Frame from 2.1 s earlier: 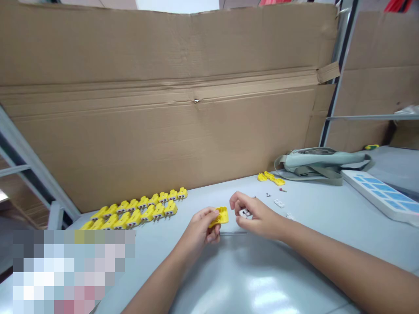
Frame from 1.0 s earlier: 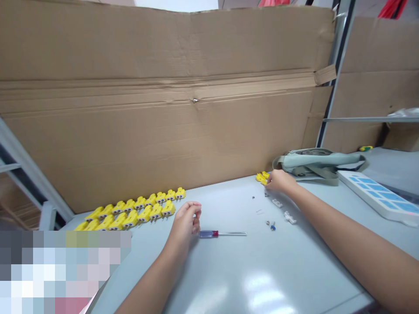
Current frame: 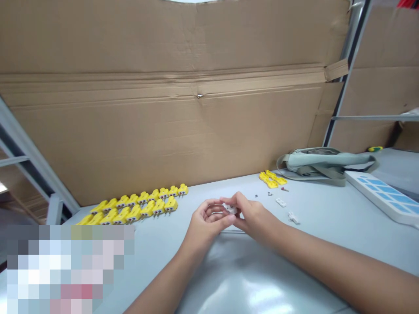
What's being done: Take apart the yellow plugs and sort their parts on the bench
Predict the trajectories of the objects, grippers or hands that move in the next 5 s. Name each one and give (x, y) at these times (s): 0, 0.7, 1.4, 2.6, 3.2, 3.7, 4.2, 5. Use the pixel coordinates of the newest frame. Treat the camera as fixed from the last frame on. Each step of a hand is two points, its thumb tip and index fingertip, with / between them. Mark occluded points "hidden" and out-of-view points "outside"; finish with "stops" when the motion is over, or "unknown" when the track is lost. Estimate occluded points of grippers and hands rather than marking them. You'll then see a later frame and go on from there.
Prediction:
white plastic plug insert: (231, 209) (228, 213) (231, 218) (229, 214) (237, 217) (241, 219) (242, 225) (238, 229)
white plastic pin holder plate: (227, 207) (225, 208) (229, 212) (226, 213) (229, 215) (230, 217) (232, 223) (233, 228)
left hand: (236, 217)/(225, 204) (229, 219)/(226, 210) (230, 224)/(229, 217) (239, 216)/(232, 218) (242, 220)/(231, 220) (243, 223)/(235, 222) (247, 232)/(237, 230) (246, 235)/(239, 235)
right hand: (226, 220)/(226, 211) (233, 222)/(229, 212) (230, 228)/(230, 213) (236, 220)/(233, 220) (239, 223)/(238, 222) (242, 227)/(244, 224) (244, 240)/(241, 228) (245, 247)/(235, 232)

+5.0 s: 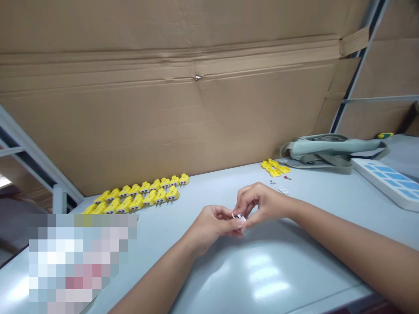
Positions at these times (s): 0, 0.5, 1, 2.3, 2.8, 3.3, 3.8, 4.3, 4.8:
white plastic plug insert: (240, 216) (237, 209) (242, 191) (297, 201) stops
white plastic pin holder plate: (234, 215) (234, 225) (230, 219) (230, 221) (230, 217) (253, 188) (286, 185) (280, 185) (282, 187)
left hand: (247, 222)/(241, 222) (243, 222)/(242, 224) (235, 224)/(232, 221) (236, 222)/(236, 226) (238, 218)/(235, 215) (236, 209)/(229, 198) (226, 201)/(219, 199) stops
right hand: (246, 233)/(236, 219) (240, 219)/(234, 211) (242, 192)/(240, 190) (302, 201)/(294, 198) (270, 195)/(265, 192) (258, 192)/(250, 186) (300, 190)/(285, 185) (296, 194)/(275, 185) (291, 196)/(279, 188)

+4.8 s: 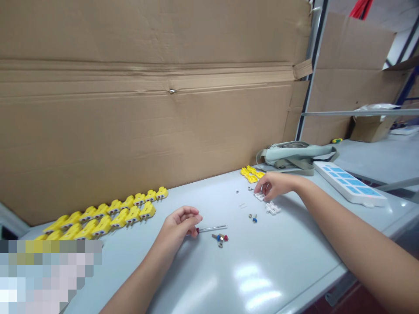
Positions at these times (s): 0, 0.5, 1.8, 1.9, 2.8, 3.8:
metal pin with red cap: (225, 237) (225, 237) (227, 237) (235, 215) (264, 184) (251, 180)
metal pin with blue cap: (217, 237) (217, 237) (214, 243) (214, 242) (213, 243) (210, 245)
left hand: (203, 216)/(197, 215) (202, 216)/(198, 215) (215, 246)/(222, 247) (215, 246)/(224, 245) (216, 246)/(221, 253) (214, 248)/(221, 254)
right hand: (266, 201)/(256, 195) (265, 203)/(255, 195) (235, 240)/(227, 245) (241, 216)/(234, 218) (267, 185)/(264, 186) (254, 181)/(250, 181)

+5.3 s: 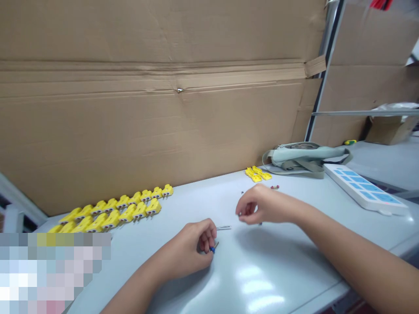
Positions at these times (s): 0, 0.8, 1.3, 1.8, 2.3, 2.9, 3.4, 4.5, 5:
screwdriver with purple and red handle: (218, 228) (218, 228) (218, 228) (218, 228) (218, 228) (218, 228) (218, 228) (205, 231) (195, 230)
metal pin with blue cap: (213, 249) (213, 248) (212, 248) (213, 246) (216, 233) (273, 169) (273, 184) (276, 186) (276, 186)
metal pin with blue cap: (261, 223) (260, 224) (260, 224) (281, 178) (280, 182) (278, 187) stops
small metal terminal clip: (240, 216) (247, 224) (247, 224) (247, 224) (247, 224) (247, 224) (247, 224) (256, 222) (259, 218)
left hand: (205, 256)/(215, 246) (205, 256)/(214, 247) (206, 255)/(214, 247) (207, 253)/(212, 243) (219, 240)/(211, 225) (207, 217)/(202, 215) (200, 214)/(196, 213) (184, 236)/(194, 228) (170, 209)/(172, 198)
right hand: (246, 221)/(239, 222) (258, 221)/(247, 222) (269, 225)/(261, 231) (285, 180)/(282, 182) (248, 196)/(242, 188) (276, 172)/(273, 173) (271, 184)/(274, 186) (264, 221)/(256, 226) (207, 242)/(197, 240)

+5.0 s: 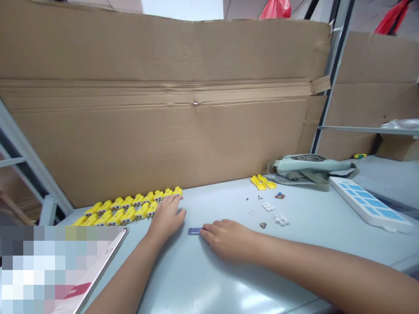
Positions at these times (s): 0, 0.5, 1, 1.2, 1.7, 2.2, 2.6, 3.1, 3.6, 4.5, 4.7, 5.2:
screwdriver with purple and red handle: (203, 231) (210, 254) (233, 208) (227, 208) (224, 218) (219, 221) (218, 222) (222, 218) (225, 216) (226, 217) (222, 220) (223, 217)
yellow plug: (178, 192) (186, 193) (217, 237) (217, 238) (223, 244) stops
left hand: (181, 210)/(183, 200) (188, 200)/(190, 200) (218, 247)/(220, 236) (219, 248)/(222, 238) (223, 255)/(228, 246) (221, 258)/(222, 256) (224, 259)/(220, 257) (227, 258)/(229, 246) (227, 256)/(226, 248) (226, 257)/(230, 245) (227, 257)/(231, 244) (227, 259)/(228, 247)
right hand: (214, 243)/(205, 240) (207, 263)/(204, 249) (229, 197)/(229, 199) (227, 200)/(229, 183) (223, 213)/(222, 197) (219, 220)/(216, 203) (211, 208)/(216, 202) (223, 201)/(222, 205) (226, 198)/(216, 209) (221, 215)/(224, 210) (221, 216)/(216, 222) (220, 214)/(225, 214)

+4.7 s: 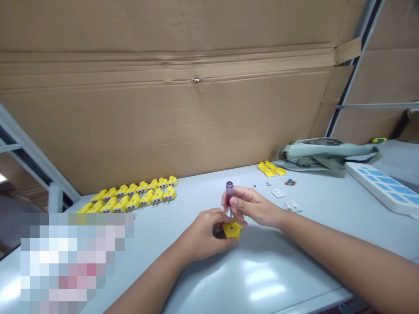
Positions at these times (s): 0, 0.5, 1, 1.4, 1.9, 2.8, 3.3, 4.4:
screwdriver with purple and red handle: (230, 205) (231, 201) (230, 201) (227, 200) (229, 203) (224, 198) (228, 187) (224, 194)
yellow plug: (232, 229) (232, 229) (233, 230) (232, 230) (232, 229) (235, 229) (234, 232) (238, 238)
left hand: (235, 242)/(239, 229) (235, 244)/(236, 232) (235, 242)/(240, 229) (233, 242)/(241, 227) (232, 241)/(241, 226) (236, 237)/(239, 227) (231, 224)/(233, 231) (234, 224)/(236, 230)
right hand: (230, 200)/(224, 206) (228, 199)/(233, 199) (228, 201)/(223, 201) (228, 196)/(216, 203) (224, 210)/(232, 210) (225, 207)/(222, 208) (229, 195)/(228, 199) (219, 204)/(228, 203)

